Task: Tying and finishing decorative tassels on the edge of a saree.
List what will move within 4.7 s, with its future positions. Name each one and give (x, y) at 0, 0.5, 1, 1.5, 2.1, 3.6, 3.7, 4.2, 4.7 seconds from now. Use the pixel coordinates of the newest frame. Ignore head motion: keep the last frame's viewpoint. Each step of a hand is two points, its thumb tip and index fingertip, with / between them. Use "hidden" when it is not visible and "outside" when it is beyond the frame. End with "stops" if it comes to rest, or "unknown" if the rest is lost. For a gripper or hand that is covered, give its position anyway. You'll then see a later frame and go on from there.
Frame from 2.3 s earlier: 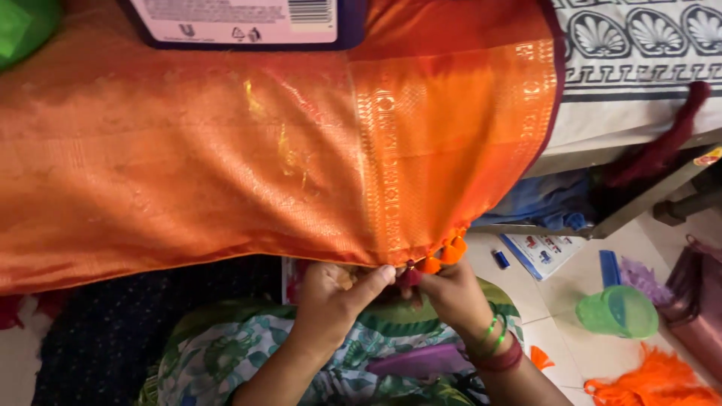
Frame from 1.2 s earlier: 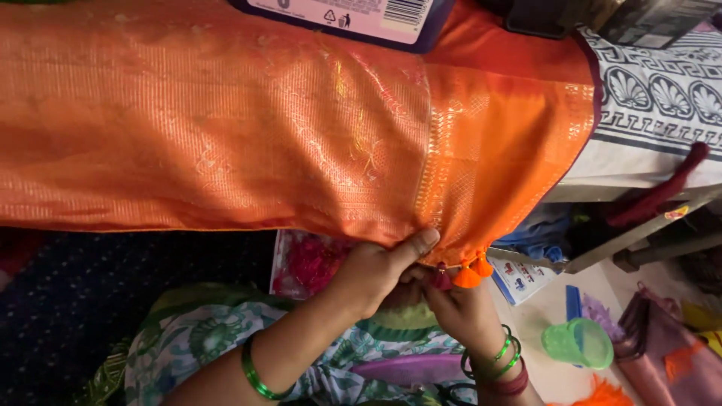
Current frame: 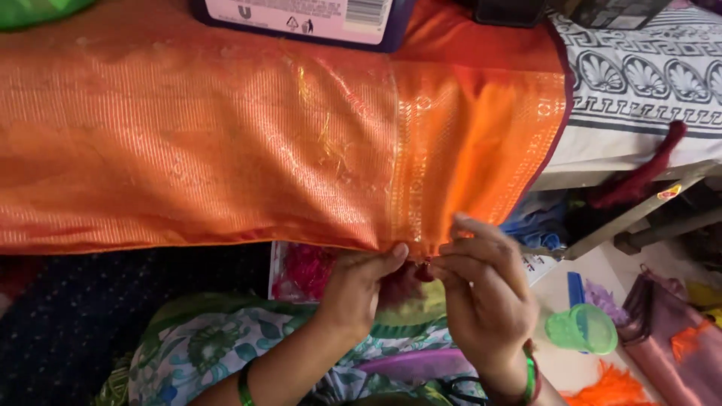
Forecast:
pink plastic comb: (415, 363) (415, 363) (415, 363) (415, 363) (415, 363) (465, 292) (489, 265) (463, 292) (433, 344)
maroon silk thread bundle: (397, 288) (413, 285) (460, 205) (503, 268) (391, 299) (390, 260) (393, 281) (385, 262) (388, 276)
thin metal crochet hook: (426, 258) (444, 243) (536, 158) hidden hidden hidden hidden hidden hidden
left hand: (397, 246)/(415, 254) (404, 254)/(422, 264) (396, 236)/(414, 246) (402, 270)/(405, 258) (392, 265)/(403, 278) (394, 234)/(406, 236) (394, 236)/(402, 231) (392, 234)/(402, 240) (388, 240)/(397, 246)
right hand: (436, 257)/(442, 256) (464, 229)/(462, 230) (570, 142)/(582, 145) (705, 252)/(674, 250) (430, 302)/(409, 287) (451, 301)/(430, 278) (469, 275)/(434, 252) (444, 289)/(422, 298) (429, 371)/(406, 344)

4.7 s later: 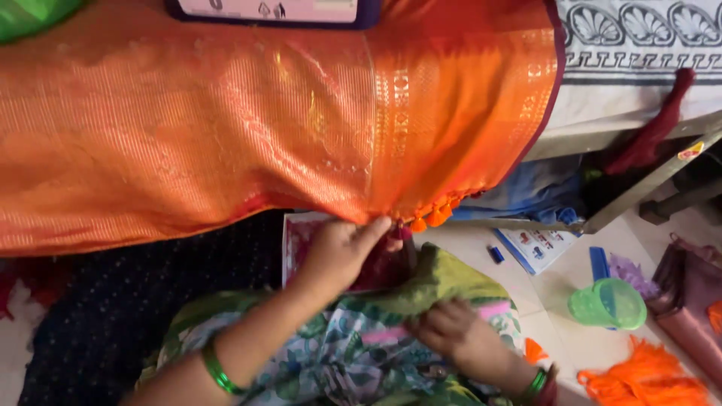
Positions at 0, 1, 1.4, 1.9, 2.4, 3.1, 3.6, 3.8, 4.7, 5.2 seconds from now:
pink plastic comb: (435, 323) (406, 343) stops
maroon silk thread bundle: (386, 257) (392, 258) (392, 262) (401, 263) (382, 267) (378, 261) (392, 267) (387, 263) (389, 259) (385, 256)
left hand: (383, 221)/(394, 227) (387, 230)/(385, 222) (390, 234)/(396, 237) (381, 252)/(386, 238) (380, 242)/(393, 252) (363, 234)/(372, 235) (392, 249)/(388, 245) (387, 231)/(386, 227) (397, 225)/(394, 229) (391, 223)/(393, 220)
right hand: (435, 349)/(410, 324) (392, 273)/(384, 260) (402, 277)/(390, 291) (413, 267)/(397, 286) (385, 273)/(368, 275) (392, 238)/(380, 247) (397, 222)/(388, 204) (402, 236)/(390, 234) (393, 151)/(388, 137) (331, 132)/(304, 119)

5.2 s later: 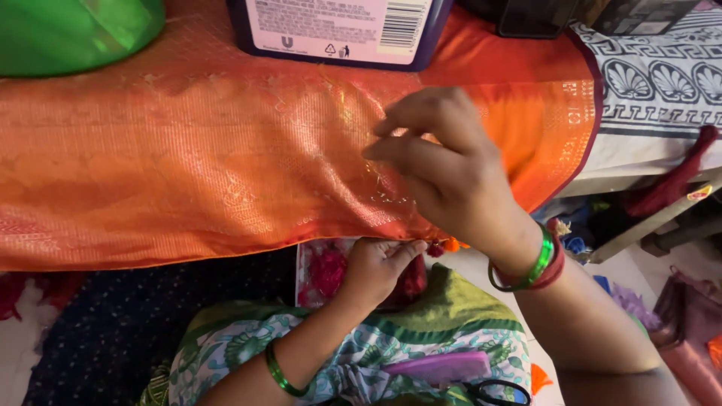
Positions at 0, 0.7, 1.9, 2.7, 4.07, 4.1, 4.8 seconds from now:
thin gold thread piece: (377, 175) (396, 157) (425, 270) (427, 274) (427, 287) (428, 288) (428, 295)
left hand: (420, 246)/(421, 243) (417, 244)/(416, 239) (421, 257)/(420, 265) (408, 243)/(411, 250) (410, 247)/(418, 257) (409, 247)/(417, 256) (422, 255)/(428, 264)
right hand: (396, 164)/(377, 152) (413, 142)/(399, 137) (447, 302)/(434, 298) (477, 300)/(476, 300) (439, 301)/(447, 285) (440, 302)/(450, 286) (440, 310)/(444, 293)

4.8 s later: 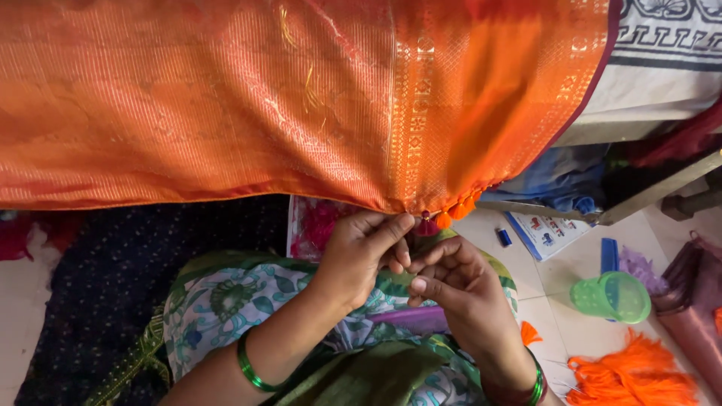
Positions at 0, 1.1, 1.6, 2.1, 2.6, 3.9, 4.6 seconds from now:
maroon silk thread bundle: (399, 248) (380, 250) (385, 249) (391, 249) (388, 265) (406, 263) (414, 250)
thin gold thread piece: (408, 264) hidden (388, 217) (406, 228) hidden (370, 209) (407, 218)
left hand: (404, 219)/(411, 230) (380, 218)/(386, 218) (388, 219)/(388, 217) (389, 225)/(391, 223) (378, 225)/(374, 222) (395, 227)/(392, 224) (399, 225)/(388, 218)
right hand: (421, 281)/(427, 262) (377, 219)/(346, 207) (393, 207)/(365, 192) (430, 241)/(425, 228) (373, 215)/(370, 205) (401, 224)/(393, 220) (415, 213)/(413, 219)

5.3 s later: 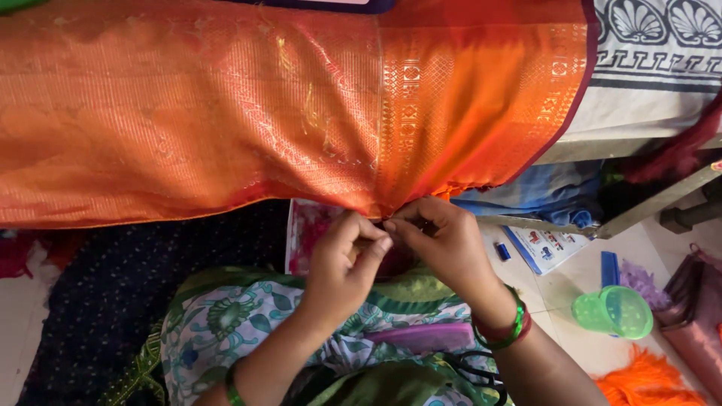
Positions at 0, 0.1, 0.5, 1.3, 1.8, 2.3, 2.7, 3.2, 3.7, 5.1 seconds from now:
left hand: (388, 240)/(378, 241) (392, 242)/(386, 240) (388, 238)/(382, 231) (378, 245)/(376, 242) (398, 257)/(391, 248) (365, 241)/(379, 221) (367, 242)/(374, 226) (372, 224)/(364, 226) (369, 234)/(364, 234) (379, 237)/(371, 232)
right hand: (395, 226)/(396, 223) (400, 227)/(406, 220) (409, 237)/(398, 222) (394, 253)/(390, 234) (414, 238)/(415, 231) (411, 238)/(408, 229) (418, 236)/(410, 227) (426, 242)/(401, 224) (436, 243)/(413, 224) (404, 239)/(392, 219)

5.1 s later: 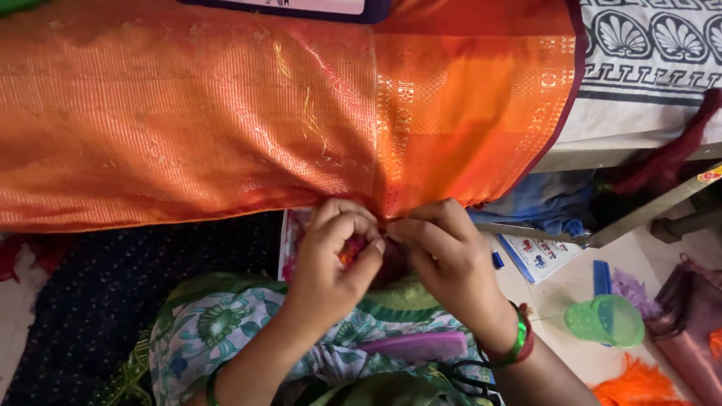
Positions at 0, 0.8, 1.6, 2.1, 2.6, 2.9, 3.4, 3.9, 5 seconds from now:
black-handled scissors: (460, 374) (460, 374) (460, 374) (460, 374) outside (526, 401) (502, 356) (546, 325) (475, 279)
maroon silk thread bundle: (391, 264) (391, 264) (391, 264) (398, 267) (403, 244) (384, 278) hidden hidden hidden
thin gold thread piece: (384, 232) (404, 246) (389, 242) (393, 227) (391, 212) (384, 223) (386, 223) (398, 211) hidden
left hand: (381, 244)/(372, 238) (379, 244)/(368, 244) (386, 261)/(385, 258) (383, 227)/(380, 228) (390, 227)/(384, 229) (375, 231)/(372, 233) (374, 229)/(373, 234) (395, 220)/(403, 220) (385, 229)/(395, 230)
right hand: (405, 245)/(394, 226) (430, 252)/(426, 243) (407, 306)/(395, 298) outside outside (510, 404)/(506, 380) (498, 361)/(510, 348) (540, 342)/(561, 306) (487, 306)/(513, 271)

